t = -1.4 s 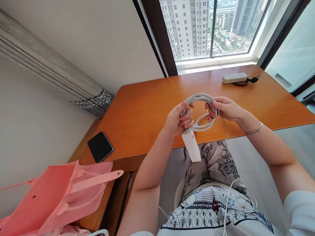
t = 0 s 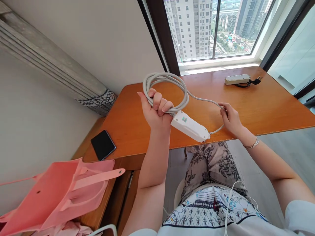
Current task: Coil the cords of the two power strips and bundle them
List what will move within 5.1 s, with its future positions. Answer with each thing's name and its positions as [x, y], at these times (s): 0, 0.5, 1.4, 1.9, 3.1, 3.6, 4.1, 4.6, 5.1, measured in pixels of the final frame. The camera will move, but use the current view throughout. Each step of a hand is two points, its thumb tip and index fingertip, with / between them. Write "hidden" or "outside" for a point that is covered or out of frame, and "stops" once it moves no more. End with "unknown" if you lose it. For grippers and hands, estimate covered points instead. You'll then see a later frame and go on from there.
white power strip with blue sockets and grey cord: [190, 127] [190, 124] [188, 146] [192, 151] [187, 143] [192, 135] [195, 137] stops
left hand: [132, 90]/[149, 97] [155, 86]/[171, 100] [210, 117]/[206, 124] [198, 104]/[195, 117] [194, 102]/[196, 112] [202, 117]/[202, 104] [198, 104]/[198, 104] [201, 105]/[198, 104] [198, 105]/[195, 107]
right hand: [220, 110]/[218, 105] [208, 127]/[202, 123] [207, 109]/[207, 103] [204, 114]/[201, 107] [214, 114]/[206, 113] [217, 103]/[213, 103] [217, 106]/[212, 108] [216, 110]/[213, 106] [211, 111]/[211, 108]

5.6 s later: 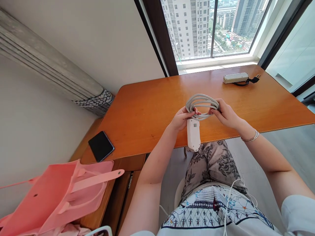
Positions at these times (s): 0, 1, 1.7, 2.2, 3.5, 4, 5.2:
white power strip with blue sockets and grey cord: [193, 134] [197, 132] [208, 114] [201, 106] [205, 118] [205, 118] [245, 102]
left hand: [197, 112]/[194, 110] [192, 113]/[190, 112] [198, 116]/[193, 113] [191, 110]/[188, 110] [191, 105]/[196, 116] [191, 105]/[196, 116] [193, 111]/[195, 113]
right hand: [209, 111]/[210, 107] [197, 145]/[195, 128] [213, 108]/[212, 109] [208, 113]/[207, 115] [203, 118]/[204, 118] [202, 117]/[203, 118] [243, 99]/[243, 101]

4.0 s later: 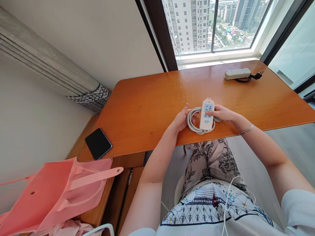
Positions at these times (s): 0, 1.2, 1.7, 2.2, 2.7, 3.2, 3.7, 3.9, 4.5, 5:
white power strip with blue sockets and grey cord: [207, 115] [248, 99] [256, 96] [263, 94] stops
left hand: [192, 102]/[197, 113] [194, 108]/[195, 110] [198, 114]/[198, 113] [199, 115]/[199, 113] [199, 115]/[199, 114] [198, 115]/[198, 113] [200, 116]/[200, 114] [196, 109]/[196, 107] [185, 104]/[185, 102] [186, 105]/[188, 104]
right hand: [204, 114]/[204, 115] [246, 96]/[245, 98] unknown

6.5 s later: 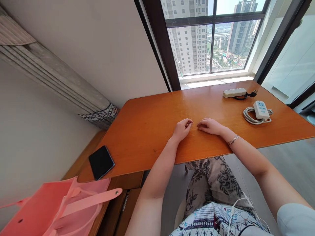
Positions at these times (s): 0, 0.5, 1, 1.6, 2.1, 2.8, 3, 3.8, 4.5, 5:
white power strip with blue sockets and grey cord: [261, 111] [261, 111] [261, 111] [261, 111] [258, 107] [237, 106] [210, 107] [224, 103] [255, 103] [291, 106]
left hand: [192, 123]/[192, 124] [191, 124]/[193, 124] [191, 124]/[193, 124] [191, 123]/[192, 124] [192, 124]/[193, 125] [192, 124]/[193, 124] [193, 124]/[193, 121] [193, 126]/[193, 124] [154, 111]/[159, 120] [59, 100]/[83, 112]
right hand: [199, 128]/[197, 128] [199, 128]/[197, 128] [199, 128]/[197, 128] [201, 124]/[198, 123] [247, 107]/[258, 99] [232, 111]/[238, 107] [207, 109]/[210, 105] [226, 99]/[224, 103] [257, 101]/[253, 97] unknown

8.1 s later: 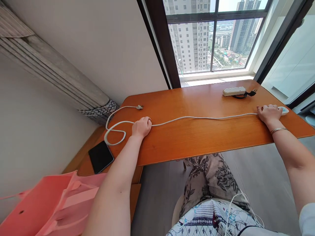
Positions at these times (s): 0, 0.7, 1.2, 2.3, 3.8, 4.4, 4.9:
white power strip with blue sockets and grey cord: [280, 111] [272, 115] stops
cream power strip with black cord: [234, 91] [234, 91] [235, 95] [207, 107] [273, 98] [279, 108] [279, 109]
left hand: [150, 121]/[152, 121] [168, 122]/[169, 124] [168, 125]/[169, 126] [192, 118]/[193, 116] [116, 100]/[138, 109] [150, 122]/[148, 120] [149, 125]/[149, 122]
right hand: [257, 108]/[262, 110] [234, 101]/[239, 95] [233, 103]/[239, 101] [210, 114]/[200, 108] [271, 102]/[278, 94] [283, 111]/[279, 103] [277, 106]/[277, 104]

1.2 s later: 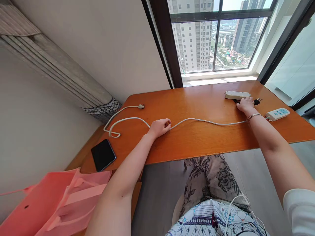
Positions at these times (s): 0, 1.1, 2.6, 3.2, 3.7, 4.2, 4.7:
cream power strip with black cord: [238, 96] [209, 107] [278, 100] [283, 110] [283, 110] [287, 111] [288, 112]
left hand: [170, 125]/[170, 126] [194, 119]/[195, 116] [118, 99]/[140, 108] [152, 121]/[150, 119] [151, 124]/[150, 121] [183, 130]/[185, 118] [179, 118]/[179, 119]
right hand: [235, 103]/[241, 102] [212, 114]/[202, 108] [274, 104]/[282, 96] [286, 113]/[283, 105] [280, 108]/[280, 106] [212, 129]/[210, 118] [213, 122]/[212, 121]

